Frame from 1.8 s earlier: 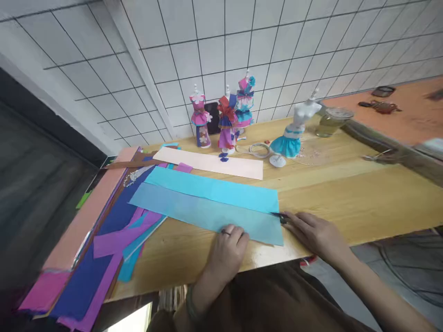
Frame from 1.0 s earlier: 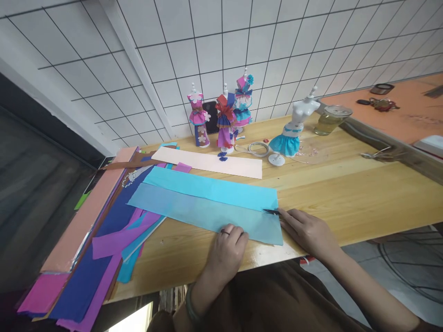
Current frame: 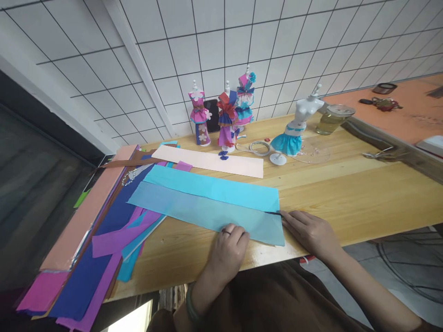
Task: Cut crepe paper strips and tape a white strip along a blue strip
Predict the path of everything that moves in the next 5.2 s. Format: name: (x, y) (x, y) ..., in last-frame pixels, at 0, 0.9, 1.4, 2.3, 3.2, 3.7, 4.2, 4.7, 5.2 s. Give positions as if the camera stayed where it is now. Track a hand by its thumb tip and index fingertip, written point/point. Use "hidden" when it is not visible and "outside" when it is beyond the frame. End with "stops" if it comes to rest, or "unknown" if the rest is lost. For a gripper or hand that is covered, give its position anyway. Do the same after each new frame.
black and yellow thread snips: (276, 213) (268, 211) (269, 211) (261, 210) (261, 209) (254, 209) (253, 209) (253, 209) (245, 207)
right hand: (287, 224)/(280, 213) (283, 221)/(271, 208) (284, 221)/(272, 211) (279, 218)/(264, 207) (278, 218)/(264, 208) (268, 216)/(256, 206) (266, 217)/(254, 207) (267, 216)/(255, 207) (258, 214)/(246, 205)

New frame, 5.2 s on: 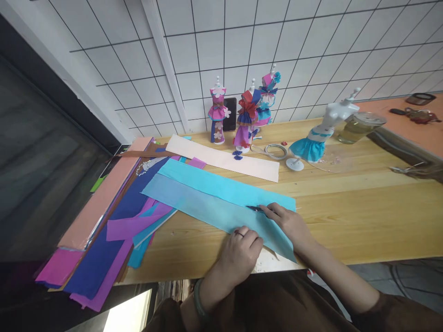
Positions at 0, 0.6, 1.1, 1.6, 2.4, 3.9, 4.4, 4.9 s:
light blue crepe paper sheet: (221, 201) (221, 201) (222, 201) (222, 201) (237, 203) (242, 207) stops
black and yellow thread snips: (258, 209) (259, 210) (258, 210) (260, 211) (278, 214) (271, 212) stops
right hand: (272, 218)/(259, 208) (276, 224)/(260, 209) (273, 222)/(259, 208) (272, 224)/(259, 212) (295, 228)/(279, 214) (285, 228)/(271, 212) stops

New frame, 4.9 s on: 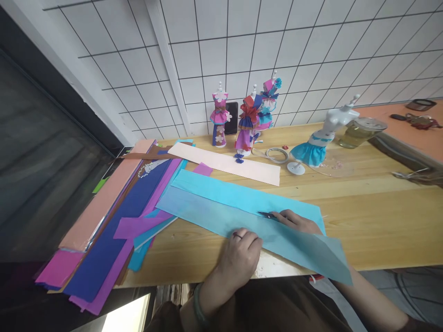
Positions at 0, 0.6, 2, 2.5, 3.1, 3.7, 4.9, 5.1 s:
light blue crepe paper sheet: (244, 210) (244, 211) (243, 210) (243, 211) (247, 214) (250, 217) (258, 202) (261, 201)
black and yellow thread snips: (270, 215) (262, 213) (263, 215) (256, 214) (270, 218) (300, 204) (301, 198) (306, 201)
left hand: (255, 246)/(259, 250) (256, 246)/(261, 249) (250, 242)/(256, 240) (251, 241)/(257, 241) (256, 246)/(260, 247) (247, 242)/(255, 235) (239, 209)/(244, 209) (233, 208)/(235, 199)
right hand: (288, 229)/(270, 215) (276, 226)/(264, 212) (273, 225)/(263, 213) (262, 222)/(257, 212) (281, 227)/(271, 215) (299, 213)/(295, 200) (296, 203)/(295, 199) (301, 205)/(299, 201)

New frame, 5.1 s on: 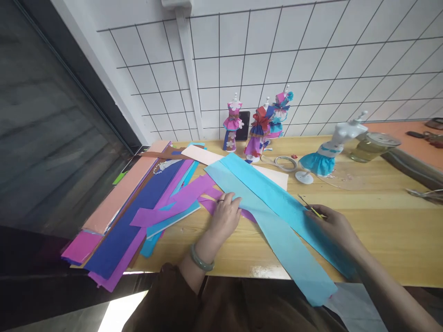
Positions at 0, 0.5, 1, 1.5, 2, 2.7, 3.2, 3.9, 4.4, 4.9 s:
light blue crepe paper sheet: (268, 205) (268, 205) (269, 205) (268, 204) (265, 204) (262, 201) (261, 200) (262, 199) (260, 196) (259, 196)
black and yellow thread snips: (312, 208) (310, 211) (319, 212) (298, 221) (285, 220) (284, 216) (290, 224) (295, 214) (266, 185) (269, 177)
short purple crepe paper strip: (212, 205) (218, 213) (201, 211) stops
left hand: (240, 209)/(243, 200) (212, 210)/(215, 205) (242, 209)/(242, 211) (258, 203)/(252, 212) (250, 200)/(249, 197) (244, 191)/(254, 191) (242, 191)/(252, 189) (241, 192)/(249, 190) (240, 191)/(249, 188) (237, 190)/(244, 186)
right hand: (307, 212)/(305, 209) (306, 214)/(305, 210) (311, 213)/(309, 211) (291, 225)/(288, 223) (281, 224)/(273, 223) (292, 216)/(281, 228) (281, 231)/(283, 220) (291, 220)/(292, 229) (261, 194)/(263, 191) (269, 185)/(267, 183)

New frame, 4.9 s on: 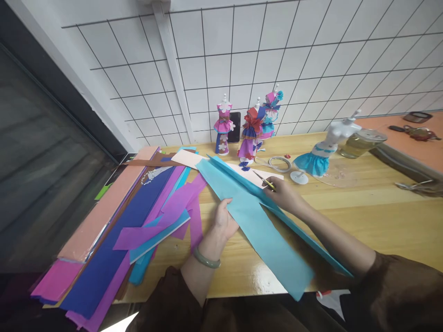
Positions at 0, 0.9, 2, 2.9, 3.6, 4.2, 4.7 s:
black and yellow thread snips: (266, 182) (282, 218) (268, 213) (266, 211) (265, 210) (263, 208) (266, 212)
left hand: (234, 199)/(240, 193) (240, 202)/(246, 197) (239, 202)/(248, 198) (240, 202)/(248, 198) (240, 203)/(247, 200) (239, 203)/(247, 200) (235, 200)/(240, 195)
right hand: (266, 190)/(264, 187) (289, 215)/(281, 231) (268, 206)/(271, 225) (266, 206)/(272, 223) (265, 207)/(273, 222) (264, 203)/(268, 220) (266, 206)/(272, 223)

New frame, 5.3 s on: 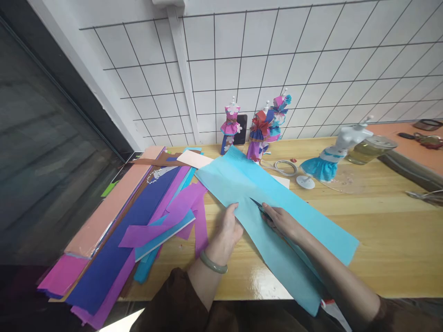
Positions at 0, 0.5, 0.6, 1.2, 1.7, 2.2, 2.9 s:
black and yellow thread snips: (262, 208) (262, 208) (262, 208) (260, 207) (260, 208) (255, 203) (253, 202)
left hand: (240, 203)/(246, 199) (240, 202)/(244, 198) (240, 203)/(245, 198) (240, 203)/(245, 199) (232, 199)/(238, 195) stops
right hand: (262, 203)/(266, 220) (262, 204)/(267, 220) (262, 204)/(267, 220) (260, 204)/(267, 220) (260, 204)/(263, 220) (253, 198)/(258, 213) (252, 198)/(258, 213)

